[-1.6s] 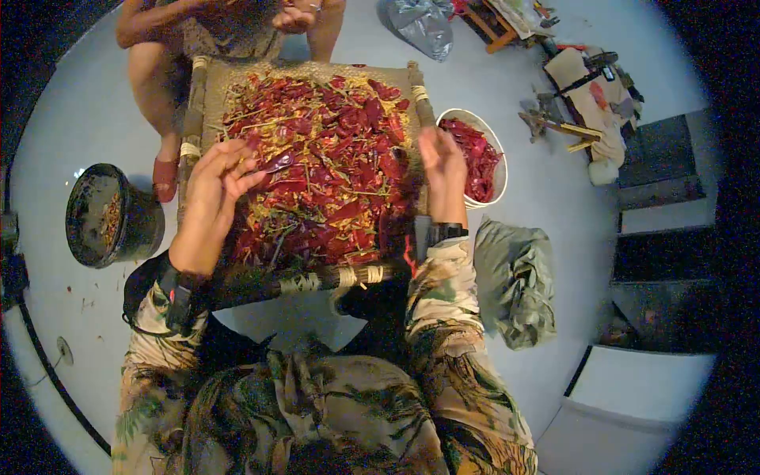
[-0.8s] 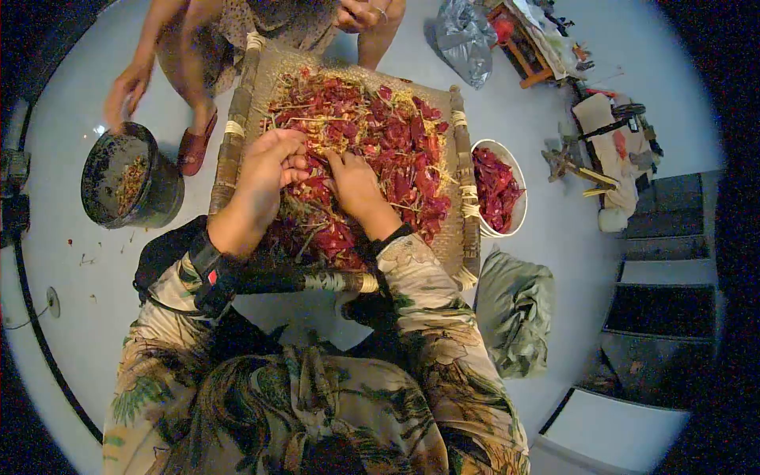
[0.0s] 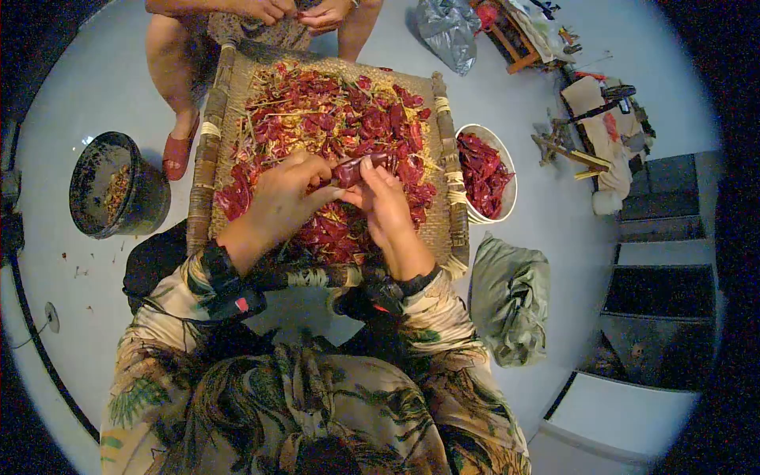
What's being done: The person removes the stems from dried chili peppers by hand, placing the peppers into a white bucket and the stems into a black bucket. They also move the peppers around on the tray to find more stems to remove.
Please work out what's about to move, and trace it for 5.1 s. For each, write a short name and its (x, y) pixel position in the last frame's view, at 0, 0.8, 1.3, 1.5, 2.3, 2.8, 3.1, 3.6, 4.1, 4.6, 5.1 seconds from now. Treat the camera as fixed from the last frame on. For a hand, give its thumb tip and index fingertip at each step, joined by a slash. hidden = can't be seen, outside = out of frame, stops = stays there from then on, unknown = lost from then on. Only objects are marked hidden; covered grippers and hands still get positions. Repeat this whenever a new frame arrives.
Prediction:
dried red chili pepper: (359, 169) (332, 181) (336, 184) (339, 182) (332, 189) (327, 189) (327, 188) (325, 192) (313, 183) (318, 181) (344, 168)
chili stem with seed core: hidden hidden hidden hidden hidden hidden hidden hidden (306, 176) (293, 160) (201, 126)
left hand: (332, 192)/(322, 177) (317, 182)/(311, 178) (323, 184)/(319, 175) (325, 180)/(325, 173) (327, 177)/(320, 178) (316, 175)/(311, 176) (315, 172)/(310, 179) (309, 172)/(307, 181) (296, 168)/(302, 168) (272, 136)/(273, 154) (183, 114)/(193, 115)
right hand: (368, 159)/(354, 168) (333, 197)/(335, 165) (334, 195)/(337, 178) (332, 199)/(335, 183) (332, 187)/(315, 190) (325, 187)/(316, 192) (327, 190)/(319, 196) (327, 199)/(327, 199) (322, 196)/(327, 183) (328, 192)/(331, 179) (334, 178)/(342, 163)

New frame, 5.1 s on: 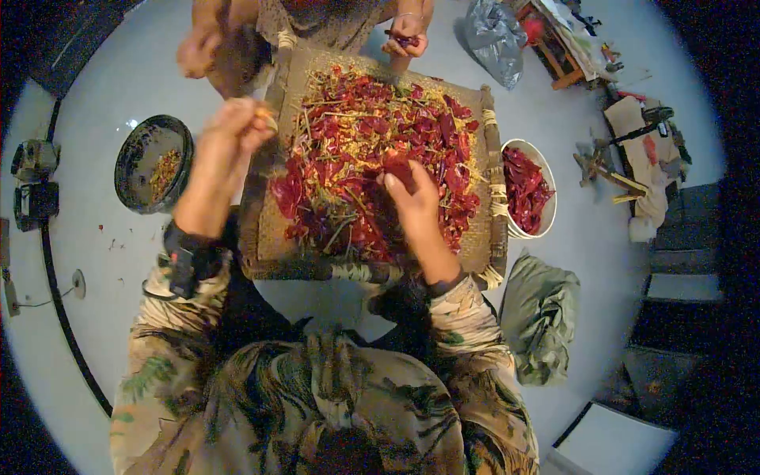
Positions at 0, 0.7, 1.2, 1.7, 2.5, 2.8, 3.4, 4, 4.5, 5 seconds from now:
dried red chili pepper: (398, 170) (394, 173) (377, 182) (406, 166) (398, 209) (406, 176) (396, 186) (395, 197) (418, 188) (485, 175)
dried red chili pepper: hidden hidden hidden (383, 157) (392, 177) (376, 173) (380, 177) (368, 191) (393, 177) (505, 165)
left hand: (249, 103)/(259, 105) (164, 145)/(163, 144) (152, 152)/(146, 140) (357, 177)/(351, 154) (362, 164)/(359, 157) (361, 165)/(355, 162) (367, 169)/(359, 166) (357, 164)/(354, 175) (309, 122)/(312, 128) (332, 141)/(334, 145)
right hand: (387, 179)/(395, 165) (384, 180)/(390, 168) (371, 190)/(379, 173) (388, 168)/(387, 165) (385, 180)/(380, 175) (374, 186)/(391, 167) (368, 189)/(374, 180) (366, 200)/(370, 188) (389, 189)/(398, 174) (503, 155)/(497, 153)

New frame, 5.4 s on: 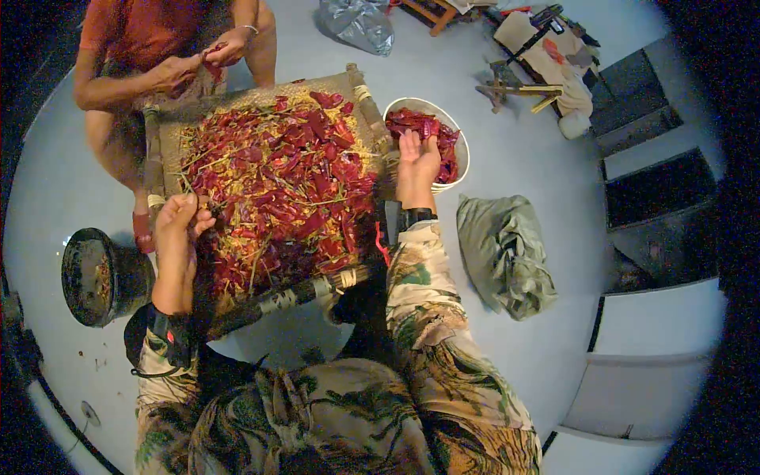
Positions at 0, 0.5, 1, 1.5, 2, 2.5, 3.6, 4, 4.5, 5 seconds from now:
dried red chili pepper: hidden hidden hidden (248, 206) (243, 203) (244, 214) (249, 227) (250, 219) (251, 229) (253, 238)
left hand: (190, 195)/(194, 200) (152, 190)/(158, 188) (214, 238)/(208, 238) (254, 238)/(247, 227) (228, 212)/(219, 211) (226, 218)/(219, 218) (229, 225)/(233, 232) (214, 209)/(222, 207) (229, 227)/(231, 224) (219, 224)/(225, 223)
right hand: (435, 136)/(421, 130) (249, 224)/(244, 212) (250, 233)/(245, 224) (248, 213)/(252, 193) (251, 211)/(247, 196) (239, 225)/(236, 213) (248, 239)/(240, 230) (247, 218)/(242, 219) (246, 225)/(237, 227) (244, 223)/(232, 225)

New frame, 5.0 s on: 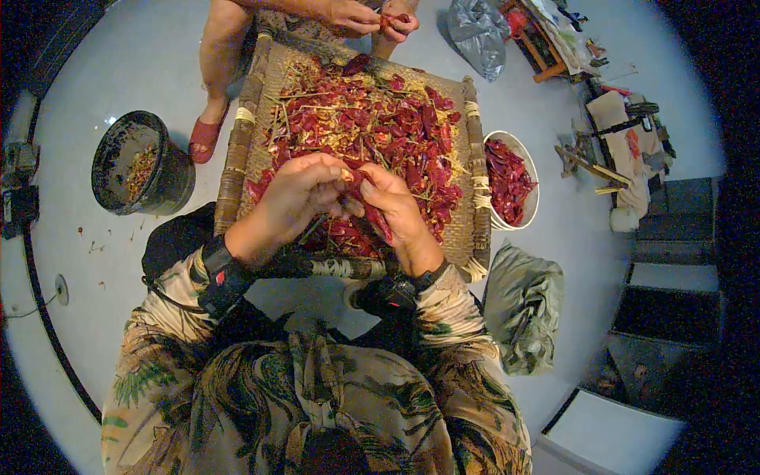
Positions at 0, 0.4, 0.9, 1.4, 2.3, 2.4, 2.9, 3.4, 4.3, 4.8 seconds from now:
dried red chili pepper: (366, 202) (332, 193) (354, 178) (347, 185) (365, 170) (365, 173) (363, 182) (357, 190) (346, 198) (344, 203)
dried red chili pepper: hidden hidden hidden hidden (336, 172) (334, 181) (342, 179) (339, 187) (337, 191) (336, 195)
left hand: (337, 171)/(343, 173) (314, 181)/(315, 182) (125, 151)/(118, 138) (240, 179)/(247, 169) (344, 194)/(348, 188) (346, 200)/(351, 190) (330, 183)/(327, 173) (329, 183)/(321, 182) (326, 192)/(322, 187) (324, 195)/(320, 195)
right hand: (363, 183)/(345, 178) (335, 196)/(324, 193) (353, 174)/(345, 169) (348, 179)/(341, 177) (349, 184)/(351, 159) (348, 185)/(350, 164) (345, 187)/(353, 175) (334, 196)/(340, 185) (351, 197)/(346, 185) (357, 205)/(345, 188)

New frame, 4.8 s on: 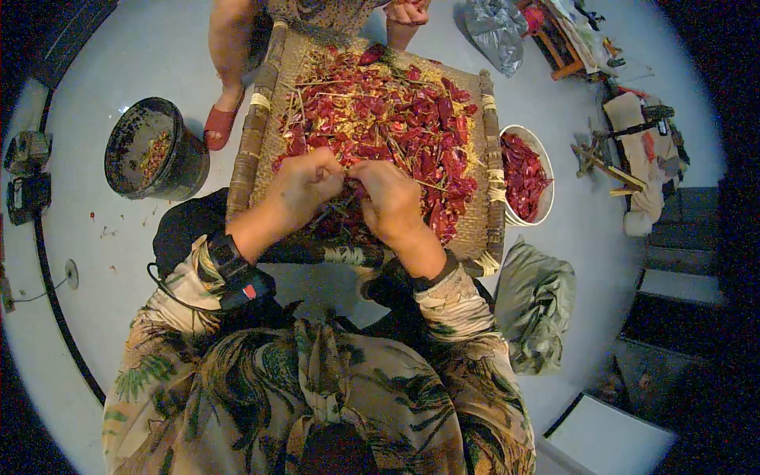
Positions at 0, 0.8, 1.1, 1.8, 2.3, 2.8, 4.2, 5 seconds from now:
dried red chili pepper: (357, 188) (387, 178) (377, 187) (372, 185) (382, 172) (384, 172) (394, 159) (388, 161)
dried red chili pepper: (349, 179) (358, 157) (361, 174) (352, 174) (360, 168) (363, 170) (374, 173) hidden
dried red chili pepper: hidden hidden hidden hidden hidden hidden (333, 167) (369, 185)
left hand: (338, 179)/(333, 179) (335, 159)/(340, 160) (346, 173)/(343, 175) (343, 180)/(340, 183) (338, 171)/(336, 172) (253, 143)/(250, 135) (324, 169)/(321, 161) (355, 168)/(351, 159)
right hand: (370, 190)/(359, 173) (370, 172)/(373, 160) (377, 179)/(369, 164) (365, 183)/(361, 168) (355, 176)/(359, 167) (362, 177)/(364, 172) (375, 161)/(378, 155) (364, 163)/(364, 156)

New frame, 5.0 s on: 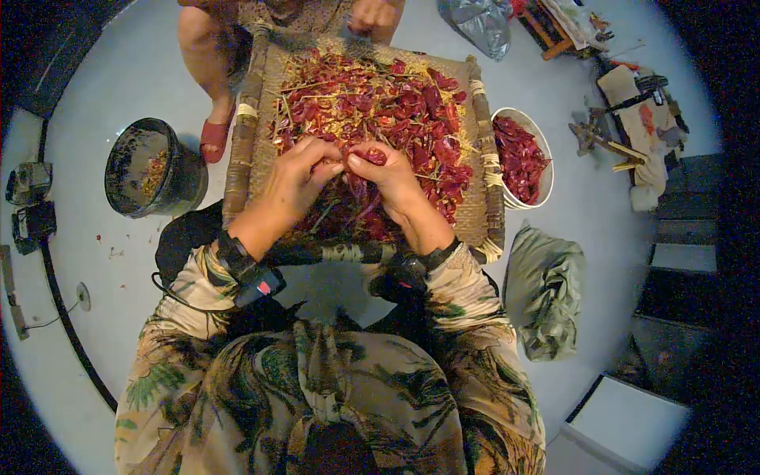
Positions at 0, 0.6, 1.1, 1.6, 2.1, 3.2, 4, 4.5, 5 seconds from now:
dried red chili pepper: (373, 156) (371, 158) (398, 148) (384, 154) (377, 158) (537, 171) hidden hidden hidden
dried red chili pepper: (355, 180) (363, 191) (384, 188) (361, 154) (357, 157) hidden hidden hidden hidden
dried red chili pepper: hidden hidden hidden hidden hidden hidden hidden (335, 173) (387, 146)
left hand: (339, 165)/(333, 157) (329, 163)/(324, 169) (324, 148)/(327, 150) (345, 168)/(342, 168) (342, 164)/(339, 168) (295, 123)/(297, 130) (291, 143)/(283, 132) (336, 151)/(330, 154) (364, 178)/(353, 164)
right hand: (349, 159)/(349, 153) (349, 166)/(345, 159) (378, 151)/(376, 140) (358, 163)/(359, 150) (354, 165)/(353, 153) (554, 169)/(547, 157) (427, 147)/(414, 139) (339, 190)/(340, 177) (387, 153)/(387, 164)

